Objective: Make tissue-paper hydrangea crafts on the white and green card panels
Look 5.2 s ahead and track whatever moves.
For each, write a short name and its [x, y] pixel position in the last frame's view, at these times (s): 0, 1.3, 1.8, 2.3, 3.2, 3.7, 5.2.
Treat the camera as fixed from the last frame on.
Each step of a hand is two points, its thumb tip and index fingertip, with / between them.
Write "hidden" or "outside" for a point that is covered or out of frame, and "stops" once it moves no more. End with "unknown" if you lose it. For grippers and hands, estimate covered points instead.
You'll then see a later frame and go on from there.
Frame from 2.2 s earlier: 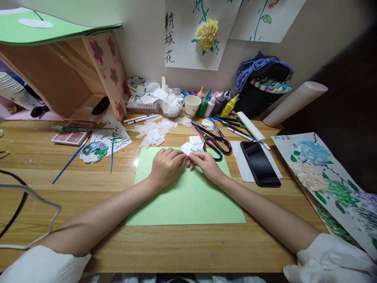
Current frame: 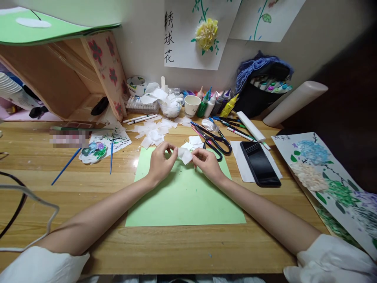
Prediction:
left hand: [177, 148]/[176, 152] [180, 151]/[180, 152] [161, 137]/[161, 137] [186, 157]/[182, 157] [185, 157]/[182, 158] [185, 157]/[185, 156] [184, 155]/[182, 158]

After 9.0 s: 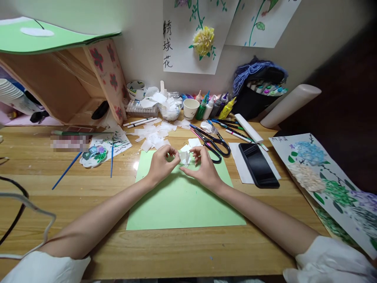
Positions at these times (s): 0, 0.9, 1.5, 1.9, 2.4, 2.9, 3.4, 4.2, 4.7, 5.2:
white tissue paper square: [185, 157] [187, 160] [159, 141] hidden hidden hidden hidden hidden hidden hidden
white tissue paper square: hidden hidden [184, 158] [186, 158] [189, 157] [192, 156] [193, 156] [193, 160] stops
left hand: [177, 155]/[177, 156] [184, 158]/[184, 160] [160, 141]/[157, 134] [185, 163]/[184, 159] [183, 160]/[183, 163] [189, 154]/[187, 156] [191, 157]/[191, 156] [194, 158]/[193, 158] [194, 160]/[194, 158] [193, 159]/[192, 160]
right hand: [184, 165]/[191, 152] [189, 158]/[189, 160] [246, 162]/[262, 154] [244, 161]/[262, 151] [196, 160]/[191, 157] [197, 157]/[193, 158] [197, 156]/[194, 162] [195, 159]/[192, 162] [196, 157]/[193, 160] [195, 160]/[192, 161]

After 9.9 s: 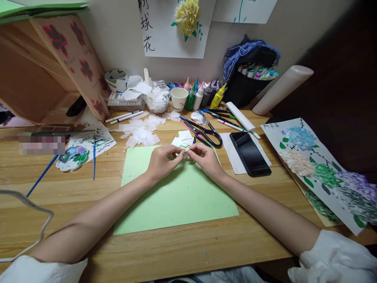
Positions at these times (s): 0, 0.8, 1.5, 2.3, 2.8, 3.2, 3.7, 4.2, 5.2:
white tissue paper square: [186, 154] [184, 154] [185, 156] [178, 159] [185, 151] stops
left hand: [184, 153]/[187, 154] [181, 151]/[180, 152] [161, 137]/[161, 139] [159, 133]/[160, 136] [184, 156]/[184, 154] [184, 155]/[182, 156] [183, 153]/[181, 155] [185, 155]/[183, 155] [183, 152]/[181, 155]
right hand: [187, 151]/[188, 154] [185, 154]/[187, 159] [186, 153]/[188, 157] [182, 157]/[185, 162] [186, 151]/[188, 160] [187, 150]/[190, 162] [185, 156]/[183, 161] [188, 152]/[190, 162] [186, 155]/[182, 159]

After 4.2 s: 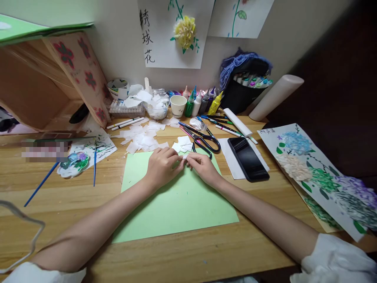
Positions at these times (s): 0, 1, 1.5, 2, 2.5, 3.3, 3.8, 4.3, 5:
left hand: [184, 160]/[182, 160] [182, 158]/[180, 160] [184, 160]/[183, 159] [184, 159]/[188, 156] [185, 163]/[187, 158] [183, 161]/[185, 160] [176, 152]/[176, 154] [180, 157]/[179, 158] [182, 160]/[181, 161]
right hand: [187, 158]/[190, 168] [185, 161]/[182, 165] [186, 159]/[183, 163] [186, 158]/[183, 162] [186, 158]/[183, 162] [186, 159]/[183, 164] [184, 160]/[181, 162] [187, 156]/[191, 164] [187, 156]/[190, 163]

